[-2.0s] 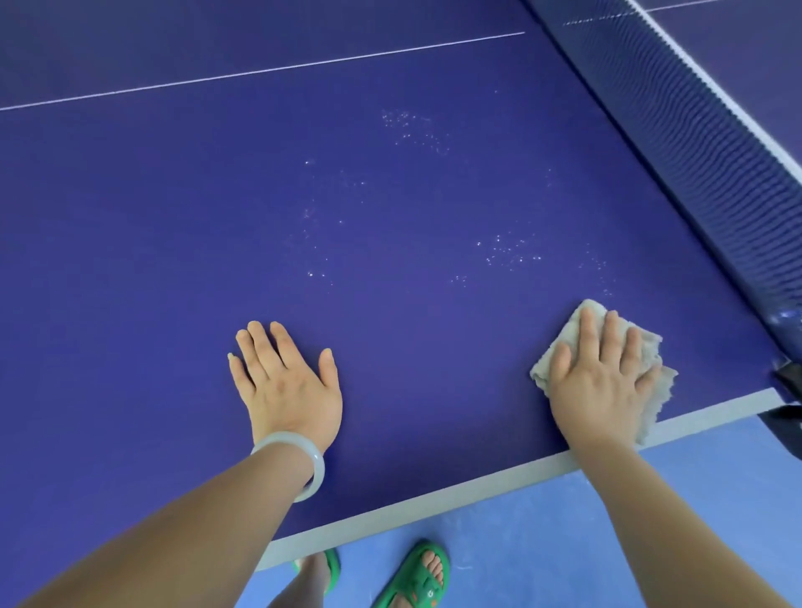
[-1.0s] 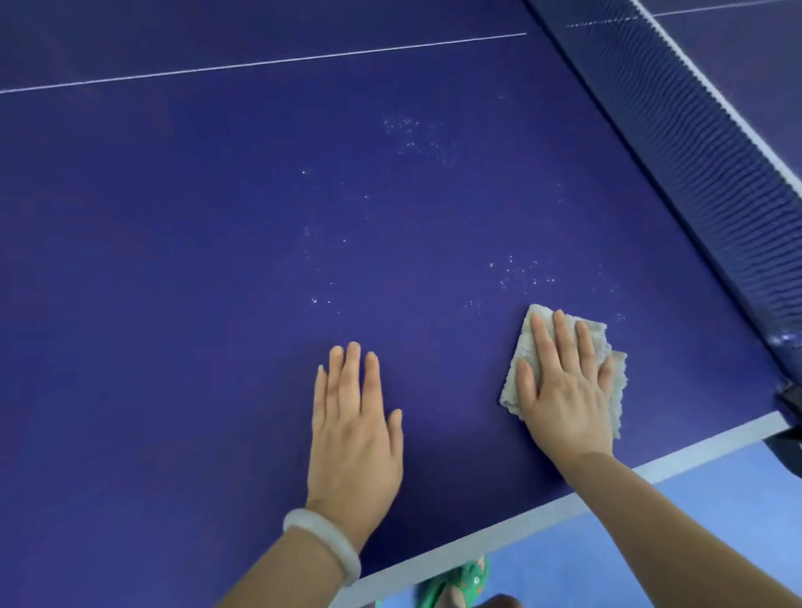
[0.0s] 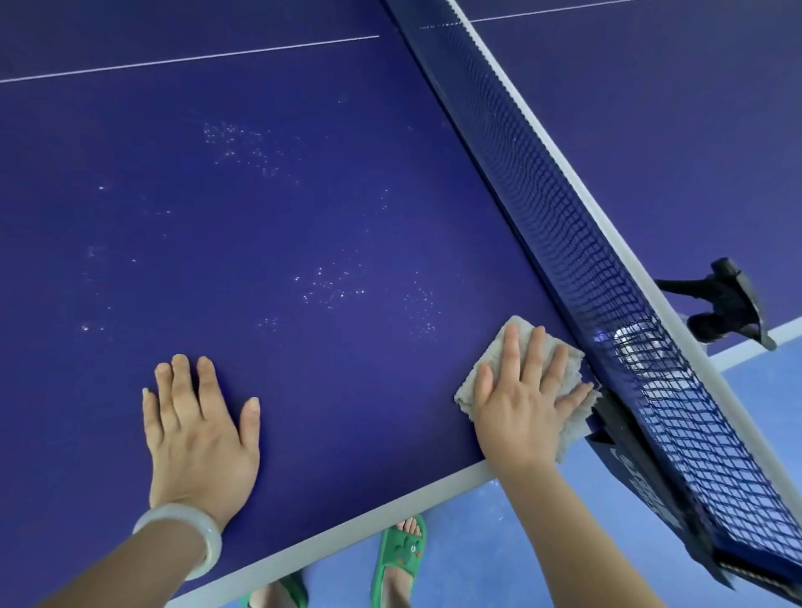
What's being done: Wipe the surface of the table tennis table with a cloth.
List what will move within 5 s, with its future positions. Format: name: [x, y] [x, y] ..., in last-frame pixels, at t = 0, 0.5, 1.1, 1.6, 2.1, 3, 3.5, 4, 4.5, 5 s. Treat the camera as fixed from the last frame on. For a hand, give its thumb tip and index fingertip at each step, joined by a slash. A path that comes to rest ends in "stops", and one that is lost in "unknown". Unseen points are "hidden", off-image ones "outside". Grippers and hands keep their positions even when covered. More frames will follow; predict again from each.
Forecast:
light grey cloth: [526, 386] [513, 366] [541, 392] [545, 398] [531, 381] [497, 342] [460, 282] [451, 221] [449, 190] [455, 228]
right hand: [487, 369]/[515, 335] [474, 365]/[484, 323] [503, 373]/[534, 338] [513, 372]/[548, 344] [494, 360]/[526, 325] [463, 333]/[485, 294] [431, 274]/[448, 239] [421, 211]/[441, 183] [421, 177]/[441, 154] [424, 218]/[434, 190]

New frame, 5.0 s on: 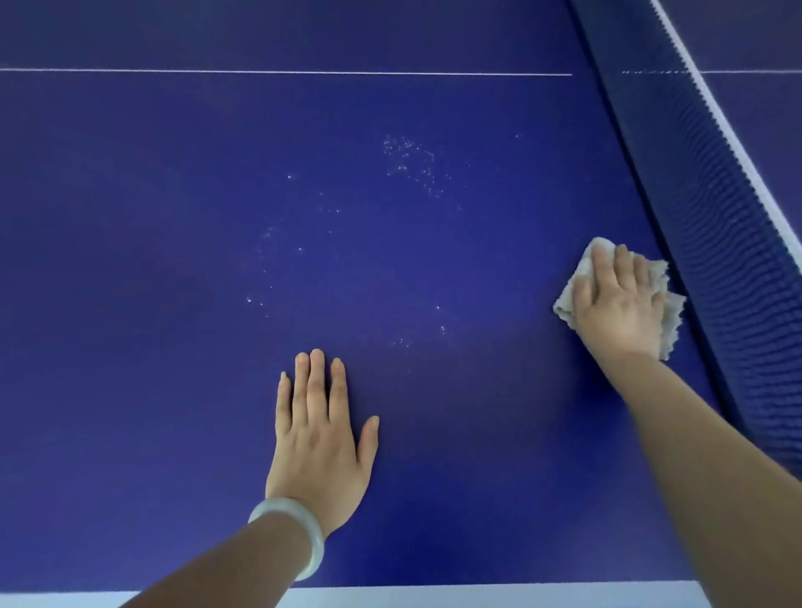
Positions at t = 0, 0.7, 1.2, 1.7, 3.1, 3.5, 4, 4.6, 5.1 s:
light grey cloth: [620, 298] [430, 350] [544, 420] [458, 325] [322, 339] [313, 327] [249, 395] [216, 374] [397, 332]
left hand: [367, 414]/[330, 369] [368, 414]/[331, 369] [303, 401]/[292, 357] [198, 369]/[178, 329] [195, 369]/[177, 331] [186, 366]/[179, 329] [82, 384]/[68, 350] [85, 387]/[69, 352] [146, 365]/[120, 335]
right hand: [588, 279]/[605, 250] [392, 351]/[389, 307] [512, 393]/[545, 358] [428, 307]/[455, 275] [286, 337]/[294, 296] [278, 324]/[292, 282] [198, 410]/[222, 352] [164, 401]/[168, 349] [357, 339]/[362, 295]

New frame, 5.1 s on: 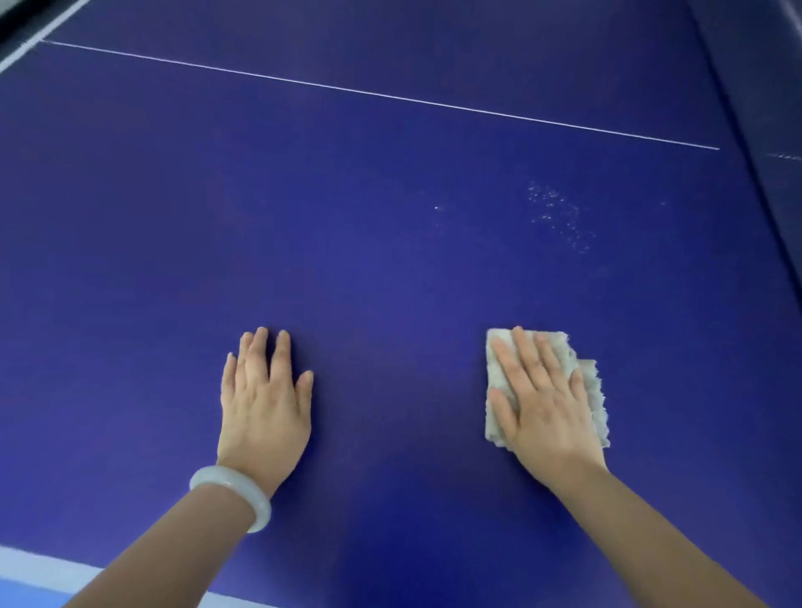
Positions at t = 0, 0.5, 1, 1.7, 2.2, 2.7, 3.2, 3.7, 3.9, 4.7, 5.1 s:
light grey cloth: [545, 389] [698, 388] [784, 340] [694, 228] [738, 217] [738, 198] [683, 205] [707, 257] [695, 295] [642, 272] [618, 260]
left hand: [300, 374]/[275, 338] [542, 299]/[512, 262] [558, 279]/[512, 256] [556, 279]/[509, 259] [557, 279]/[509, 260] [558, 277]/[510, 260] [562, 275]/[511, 260] [559, 270]/[511, 256] [557, 279]/[509, 266] [415, 252]/[382, 230] [413, 254]/[381, 232]
right hand: [502, 388]/[506, 342] [665, 364]/[686, 331] [758, 309]/[789, 293] [677, 214]/[685, 192] [719, 201]/[733, 183] [721, 178]/[734, 163] [659, 198]/[649, 186] [683, 241]/[690, 217] [667, 274]/[690, 251] [619, 250]/[640, 227] [592, 245]/[608, 218]

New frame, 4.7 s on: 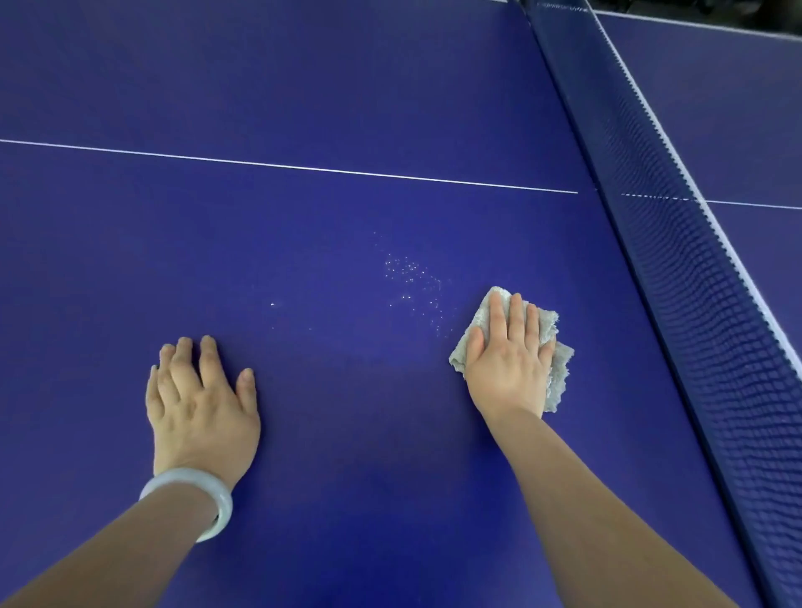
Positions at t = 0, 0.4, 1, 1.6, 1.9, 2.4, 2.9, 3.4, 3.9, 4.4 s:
light grey cloth: [511, 350] [485, 340] [504, 268] [474, 220] [315, 237] [425, 303] [475, 355] [368, 362] [310, 373] [262, 369]
left hand: [239, 375]/[197, 347] [239, 376]/[198, 349] [238, 374]/[200, 351] [239, 375]/[202, 355] [240, 372]/[200, 349] [238, 372]/[202, 347] [239, 373]/[201, 345] [216, 391]/[197, 349] [51, 466]/[43, 411] [52, 465]/[47, 414]
right hand: [484, 329]/[504, 297] [455, 326]/[471, 290] [479, 249]/[503, 229] [445, 203]/[467, 186] [280, 239]/[271, 211] [397, 286]/[421, 257] [446, 339]/[463, 309] [331, 348]/[355, 307] [271, 357]/[301, 316] [232, 378]/[213, 334]

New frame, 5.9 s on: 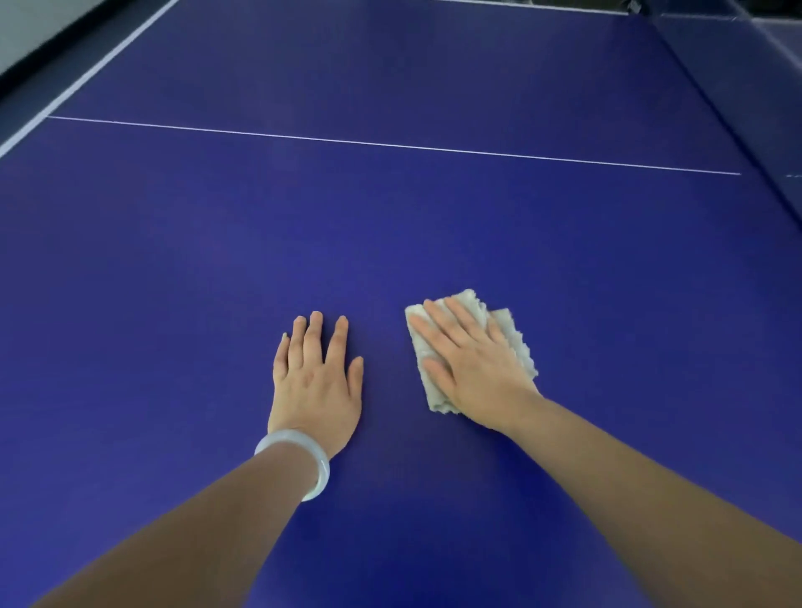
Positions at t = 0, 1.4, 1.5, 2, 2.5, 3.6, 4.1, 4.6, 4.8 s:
light grey cloth: [469, 351] [317, 509] [318, 502] [323, 472] [294, 481] [22, 561] outside outside outside
left hand: [354, 357]/[336, 318] [187, 541]/[189, 471] [184, 542]/[189, 471] outside outside outside outside outside/[101, 559] outside/[110, 557]
right hand: [432, 354]/[421, 316] [274, 507]/[293, 437] [274, 501]/[293, 436] [282, 455]/[315, 399] [259, 465]/[286, 409] outside outside/[47, 568] outside outside/[245, 599]

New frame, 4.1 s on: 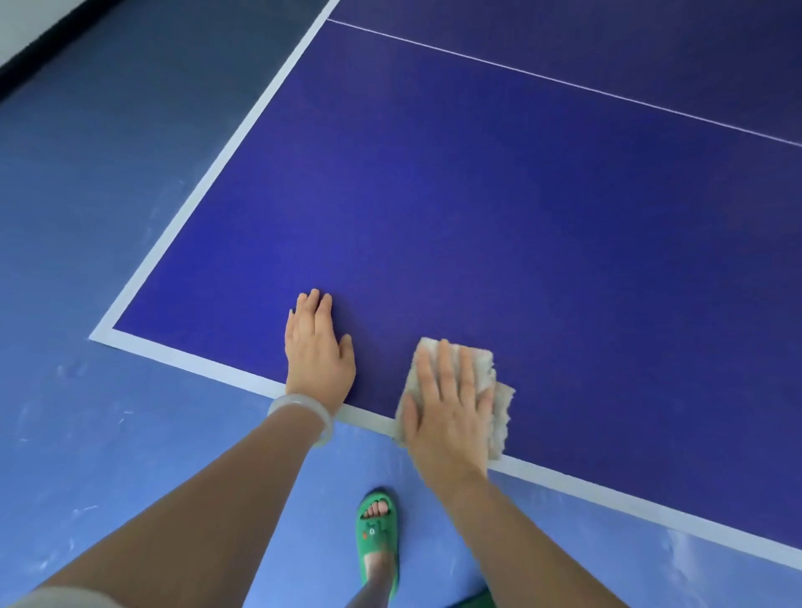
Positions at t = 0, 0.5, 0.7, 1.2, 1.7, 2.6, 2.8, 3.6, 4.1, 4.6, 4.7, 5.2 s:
light grey cloth: [454, 397] [694, 491] [573, 451] [776, 529] [731, 577] outside outside outside outside outside outside outside
left hand: [338, 335]/[321, 297] [514, 429]/[479, 354] [518, 433]/[478, 356] [528, 430]/[476, 354] [566, 478]/[537, 410] outside outside outside outside outside outside outside
right hand: [417, 395]/[431, 355] [671, 456]/[709, 445] [538, 440]/[559, 401] [742, 492]/[785, 482] [708, 544]/[699, 511] outside outside outside outside outside outside outside

